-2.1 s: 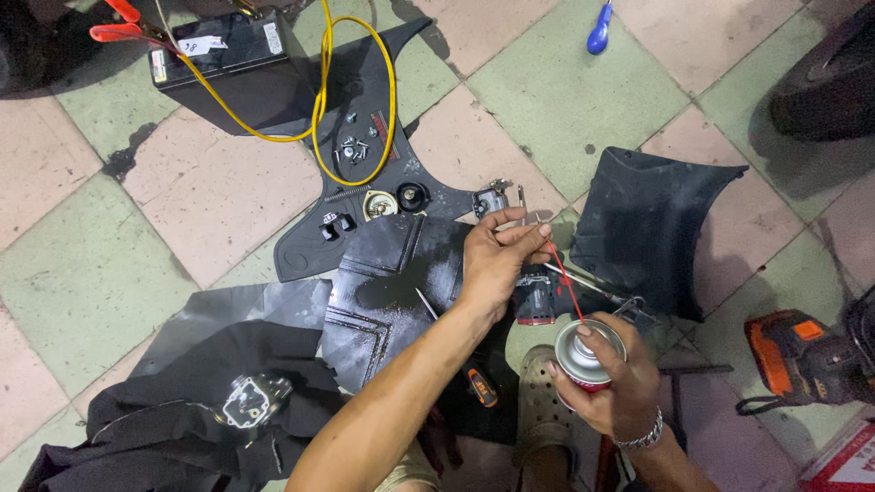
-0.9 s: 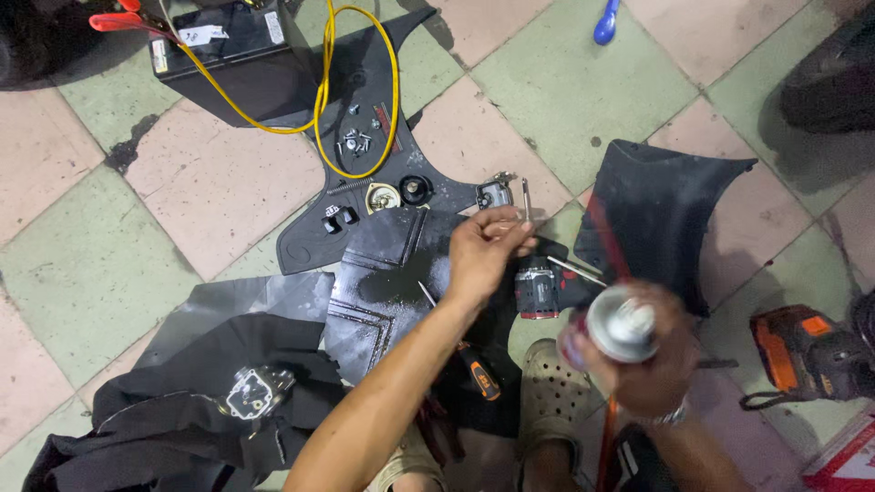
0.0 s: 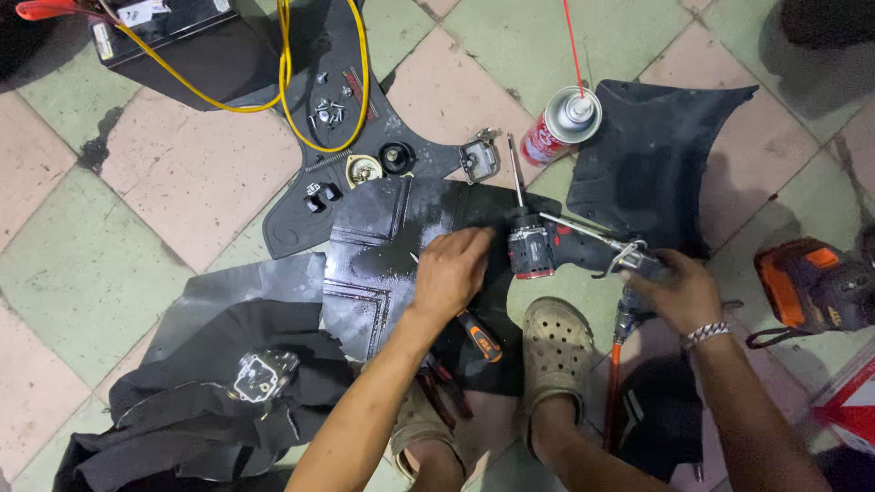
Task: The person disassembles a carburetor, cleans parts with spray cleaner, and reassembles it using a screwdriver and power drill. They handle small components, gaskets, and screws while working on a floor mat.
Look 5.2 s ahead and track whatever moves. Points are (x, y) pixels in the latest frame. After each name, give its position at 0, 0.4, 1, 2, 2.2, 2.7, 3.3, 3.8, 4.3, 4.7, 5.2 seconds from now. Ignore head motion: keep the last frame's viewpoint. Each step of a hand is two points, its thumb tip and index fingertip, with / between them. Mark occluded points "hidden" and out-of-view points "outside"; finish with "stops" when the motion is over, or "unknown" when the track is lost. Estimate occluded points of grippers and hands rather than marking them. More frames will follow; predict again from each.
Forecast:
air blow gun with long metal nozzle: (632, 257) (632, 301) (615, 342) (631, 364) (633, 365) (629, 363) (624, 364) (615, 362) (606, 360) (634, 294) (630, 294)
small brass carburetor jet: (499, 226) (496, 238) (517, 237) (557, 217) (557, 216) (552, 218) (549, 217) (538, 219) (530, 214) (490, 235) (515, 263)
left hand: (482, 256)/(490, 233) (486, 236)/(483, 224) (514, 237)/(508, 224) (562, 228)/(551, 206) (562, 229)/(551, 207) (558, 227)/(548, 207) (553, 228)/(546, 211) (542, 229)/(537, 210) (533, 227)/(531, 208) (489, 241)/(480, 232) (511, 272)/(507, 252)
right hand: (624, 276)/(655, 254) (624, 310)/(632, 295) (593, 342)/(590, 307) (599, 361)/(607, 351) (603, 361)/(613, 347) (598, 360)/(607, 348) (588, 360)/(600, 348) (576, 354)/(594, 345) (566, 355)/(591, 341) (608, 278)/(602, 280) (603, 282)/(620, 274)

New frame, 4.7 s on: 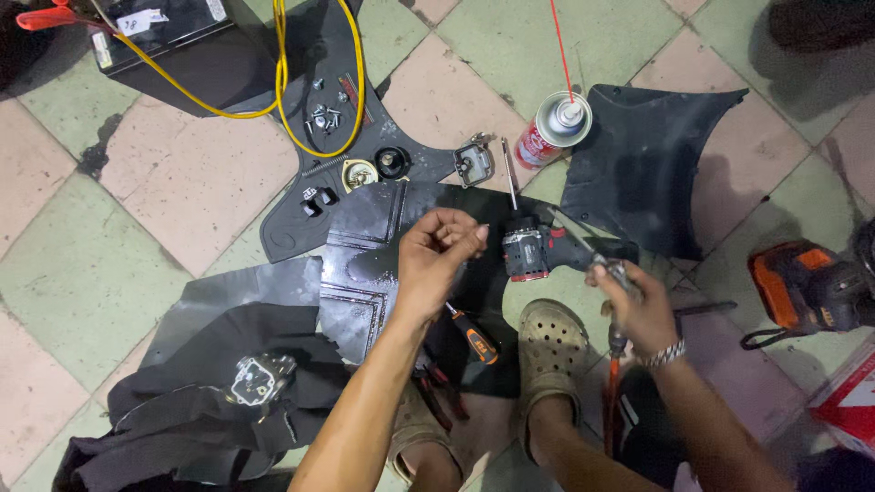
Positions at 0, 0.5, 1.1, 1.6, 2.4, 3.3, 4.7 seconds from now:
air blow gun with long metal nozzle: (615, 276) (613, 272) (613, 280) (589, 267) (552, 247) stops
small brass carburetor jet: (483, 227) (503, 251) (601, 259) (483, 277) (383, 292) hidden hidden
silver carburetor body: (261, 379) (261, 379) (261, 379) (261, 379) (261, 379) (245, 384) (414, 340)
left hand: (481, 233)/(473, 224) (500, 260)/(496, 240) (586, 273)/(582, 247) (574, 297)/(567, 267) (385, 303)/(375, 290) (287, 404)/(282, 392) (413, 369)/(409, 343)
right hand: (600, 269)/(594, 272) (596, 274)/(612, 265) (600, 278)/(614, 266) (576, 307)/(604, 267) (543, 334)/(542, 311) (358, 373)/(354, 350) (446, 322)/(420, 317)

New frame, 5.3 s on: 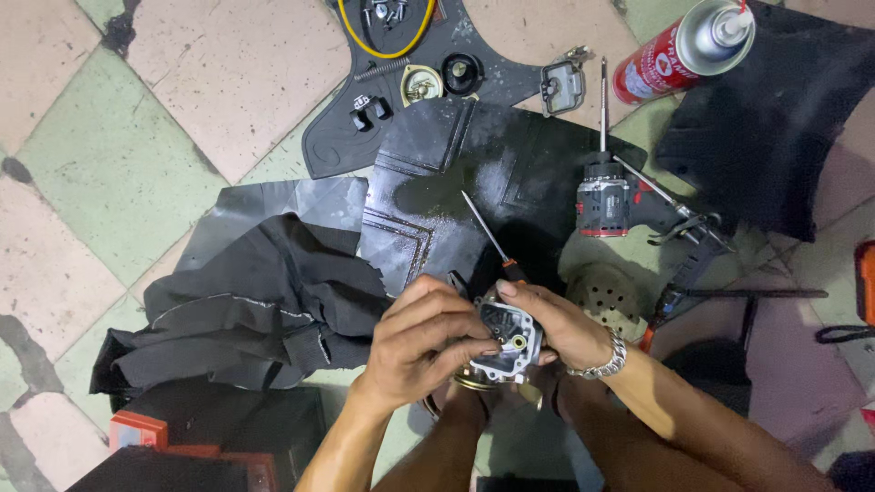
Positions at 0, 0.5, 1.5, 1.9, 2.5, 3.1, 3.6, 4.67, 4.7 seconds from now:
silver carburetor body: (503, 342) (502, 340) (507, 334) (506, 337) (504, 328) (500, 328) (501, 325) (445, 296) (443, 296)
left hand: (491, 351)/(483, 330) (491, 352)/(480, 328) (490, 342)/(486, 325) (489, 345)/(485, 325) (491, 339)/(483, 318) (490, 339)/(479, 317) (484, 332)/(476, 313) (405, 283)/(440, 262) (401, 283)/(437, 259)
right hand: (509, 285)/(494, 323) (503, 285)/(495, 328) (509, 281)/(492, 320) (509, 283)/(488, 320) (510, 276)/(497, 320) (505, 277)/(492, 319) (510, 274)/(487, 312) (509, 289)/(526, 264) (508, 296)/(529, 271)

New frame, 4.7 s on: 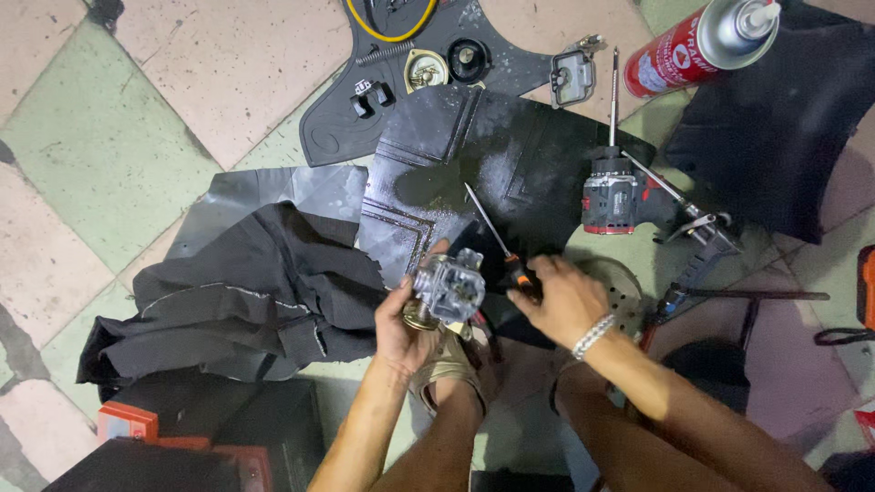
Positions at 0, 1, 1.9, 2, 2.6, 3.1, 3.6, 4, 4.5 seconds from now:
silver carburetor body: (448, 288) (402, 272) (402, 272) stops
screwdriver with orange and black handle: (513, 260) (544, 327) (541, 323) (544, 323) (544, 322) (543, 323) (540, 325) (540, 308) (548, 307)
left hand: (405, 275)/(442, 250) (362, 261)/(399, 235) (364, 262)/(396, 233) (367, 266)/(384, 232) (371, 267)/(379, 230) stops
right hand: (513, 289)/(535, 263) (575, 353)/(571, 317) (567, 355)/(571, 327) (571, 354)/(573, 314) (572, 354)/(577, 316) (571, 352)/(575, 318) (572, 361)/(588, 325) (583, 349)/(601, 292) (602, 325)/(615, 260)

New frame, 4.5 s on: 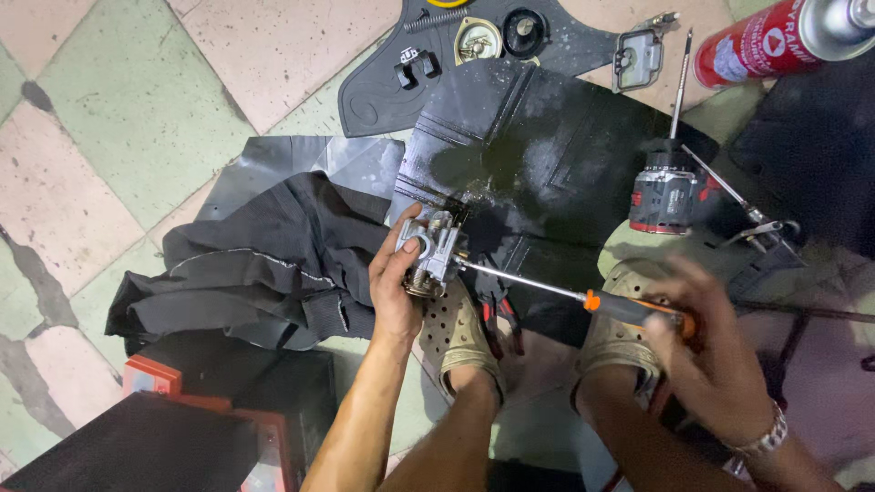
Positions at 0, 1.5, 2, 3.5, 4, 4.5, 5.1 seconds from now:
silver carburetor body: (432, 251) (452, 259) (525, 280) (585, 290) (578, 283) stops
screwdriver with orange and black handle: (592, 301) (631, 272) (654, 229) stops
left hand: (412, 245)/(417, 209) (405, 240)/(434, 230) (468, 249)/(505, 250) (432, 87)/(424, 72) (460, 66)/(457, 55) (469, 27)/(464, 26) (472, 38)/(467, 40)
right hand: (649, 325)/(669, 257) (651, 300)/(659, 267) (561, 312)/(577, 231) (584, 302)/(568, 227) (577, 305)/(569, 232) (567, 304)/(562, 230) (575, 306)/(573, 232)

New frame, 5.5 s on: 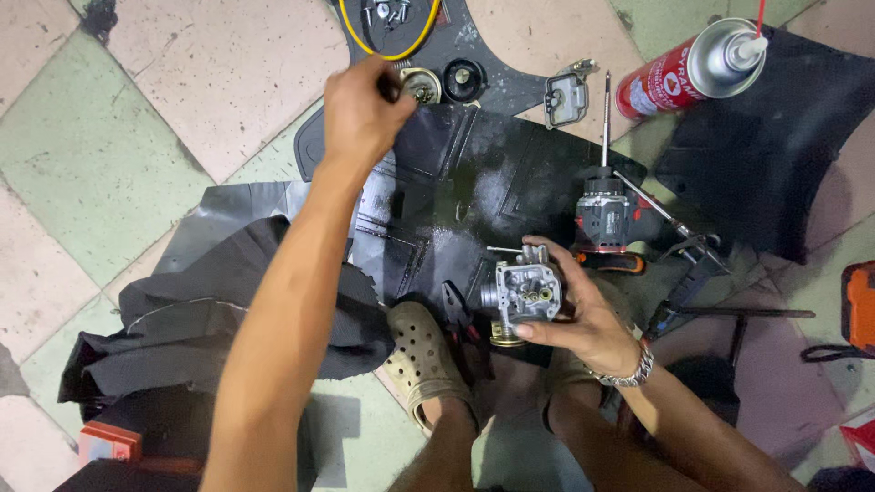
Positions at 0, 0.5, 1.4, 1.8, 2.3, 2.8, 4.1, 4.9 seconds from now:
silver carburetor body: (524, 292) (535, 301) (502, 305) (523, 296) stops
black plastic carburetor float: (364, 121) (364, 121) (356, 119) (396, 155) (477, 278) (483, 282) (520, 283) (519, 287)
tiny metal float needle valve: hidden (471, 285) hidden hidden hidden hidden (502, 281) (497, 282)
left hand: (402, 97)/(392, 93) (459, 284)/(464, 273) (351, 128)/(333, 117) (380, 160)/(384, 152) (478, 278)/(488, 252) (492, 283)/(499, 258) (485, 303)/(491, 280) (488, 292)/(484, 282)
right hand: (522, 335)/(527, 241) (519, 348)/(539, 240) (512, 331)/(516, 264) (529, 282)/(540, 226) (486, 331)/(485, 272) (488, 325)/(509, 263) (556, 267)/(520, 270) (547, 275)/(526, 280)

